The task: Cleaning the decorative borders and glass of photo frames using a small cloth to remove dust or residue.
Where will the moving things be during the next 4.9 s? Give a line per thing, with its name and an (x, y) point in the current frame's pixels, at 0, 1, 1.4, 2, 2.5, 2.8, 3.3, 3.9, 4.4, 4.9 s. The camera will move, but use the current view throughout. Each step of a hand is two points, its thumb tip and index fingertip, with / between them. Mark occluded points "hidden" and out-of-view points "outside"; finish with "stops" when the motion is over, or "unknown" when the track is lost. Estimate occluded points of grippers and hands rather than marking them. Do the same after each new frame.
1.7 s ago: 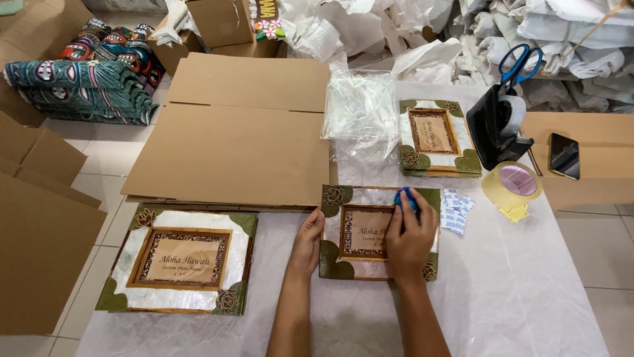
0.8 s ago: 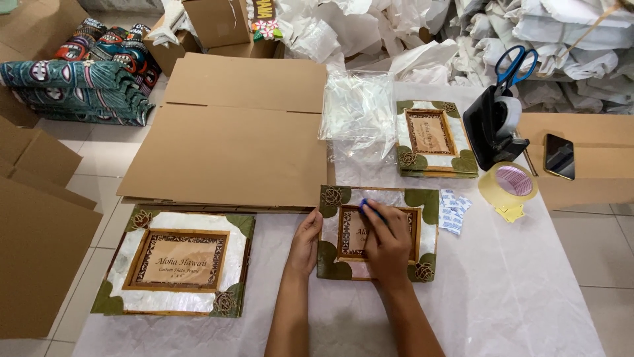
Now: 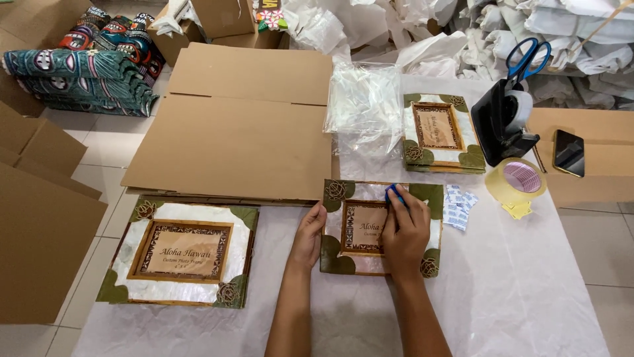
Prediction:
small blue cloth: (395, 194) (384, 195) (375, 198) (430, 196) (418, 198) (397, 200) (409, 197) (411, 195) (368, 197) (390, 197)
right hand: (394, 204)/(388, 191) (386, 210)/(379, 192) (376, 209)/(367, 196) (434, 206)/(425, 192) (420, 207)/(409, 195) (395, 210)/(387, 196) (408, 208)/(400, 193) (417, 211)/(407, 194) (375, 214)/(360, 197) (396, 210)/(383, 198)

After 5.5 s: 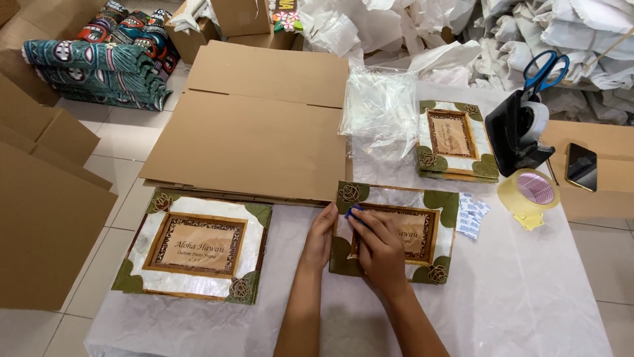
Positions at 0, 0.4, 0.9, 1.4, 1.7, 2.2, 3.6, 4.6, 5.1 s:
small blue cloth: (354, 213) (361, 216) (353, 228) (351, 225) (349, 218) (349, 232) (396, 217) (388, 220) (403, 215)
left hand: (338, 202)/(345, 191) (339, 203)/(342, 193) (337, 205)/(339, 195) (340, 203)/(342, 192) (342, 204)/(343, 194) (340, 203)/(341, 193) (328, 206)/(332, 196) (334, 200)/(334, 190) (333, 203)/(329, 194)
right hand: (359, 226)/(346, 218) (370, 224)/(355, 220) (365, 232)/(350, 232) (361, 231)/(347, 228) (356, 228)/(342, 221) (358, 239)/(345, 237) (404, 226)/(393, 218) (396, 233)/(387, 220) (406, 229)/(396, 217)

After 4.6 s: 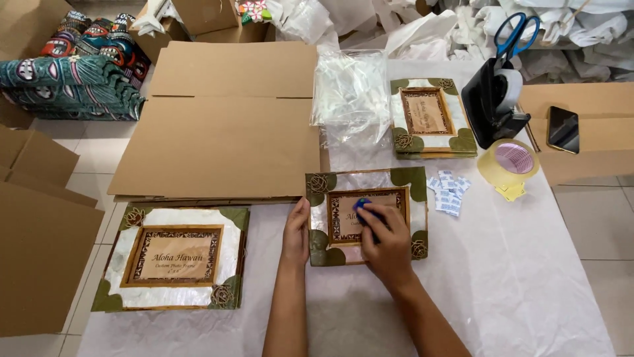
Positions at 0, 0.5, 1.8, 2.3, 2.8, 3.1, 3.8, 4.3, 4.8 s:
small blue cloth: (364, 207) (377, 201) (366, 223) (329, 245) (325, 246) (348, 244) (382, 236) (366, 234) (406, 229)
left hand: (309, 194)/(310, 183) (309, 197)/(307, 188) (308, 196)/(307, 187) (312, 193)/(310, 185) (321, 210)/(314, 187) (318, 204)/(312, 186) stops
right hand: (373, 219)/(361, 208) (383, 215)/(371, 204) (362, 232)/(361, 219) (333, 251)/(327, 245) (328, 255)/(323, 248) (350, 249)/(346, 245) (383, 242)/(382, 234) (365, 253)/(363, 229) (412, 257)/(414, 221)

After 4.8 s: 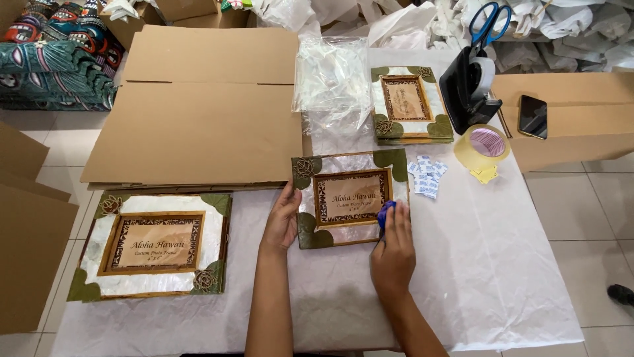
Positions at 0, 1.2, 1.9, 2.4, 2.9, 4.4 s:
small blue cloth: (385, 214) (365, 217) (401, 207) (396, 190) (395, 186) (362, 198)
right hand: (391, 241)/(393, 206) (374, 232)/(367, 218) (387, 221)/(415, 198) (383, 204)/(399, 178) (395, 196)/(395, 176) (361, 206)/(357, 193)

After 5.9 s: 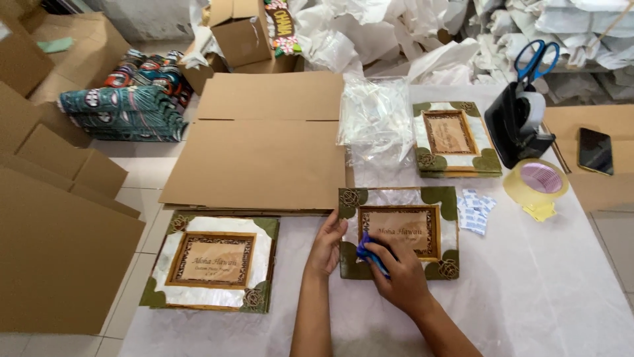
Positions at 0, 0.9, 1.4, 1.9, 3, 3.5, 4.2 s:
small blue cloth: (369, 251) (354, 258) (352, 251) (366, 246) (347, 263) (366, 243) (356, 238)
right hand: (367, 256)/(365, 244) (358, 266)/(351, 258) (357, 270)/(352, 246) (370, 254)/(368, 245) (347, 275)/(342, 266) (370, 254)/(368, 240) (359, 256)/(356, 230)

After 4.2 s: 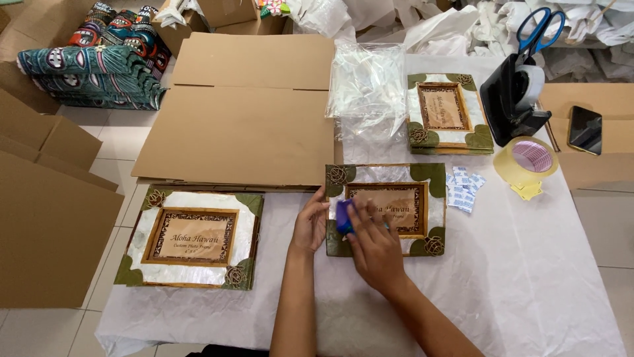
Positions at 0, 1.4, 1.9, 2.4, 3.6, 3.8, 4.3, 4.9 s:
small blue cloth: (345, 215) (340, 234) (354, 229) (338, 238) (367, 233) (361, 237) (366, 231) (360, 235)
left hand: (328, 205)/(330, 180) (330, 206)/(332, 181) (329, 207)/(331, 181) (329, 205)/(333, 181) (325, 188)/(322, 177) stops
right hand: (347, 234)/(345, 207) (341, 247)/(335, 236) (357, 232)/(349, 222) (342, 245)/(336, 240) (372, 243)/(371, 236) (357, 248)/(356, 238) (372, 236)/(368, 230) (367, 242)/(358, 240)

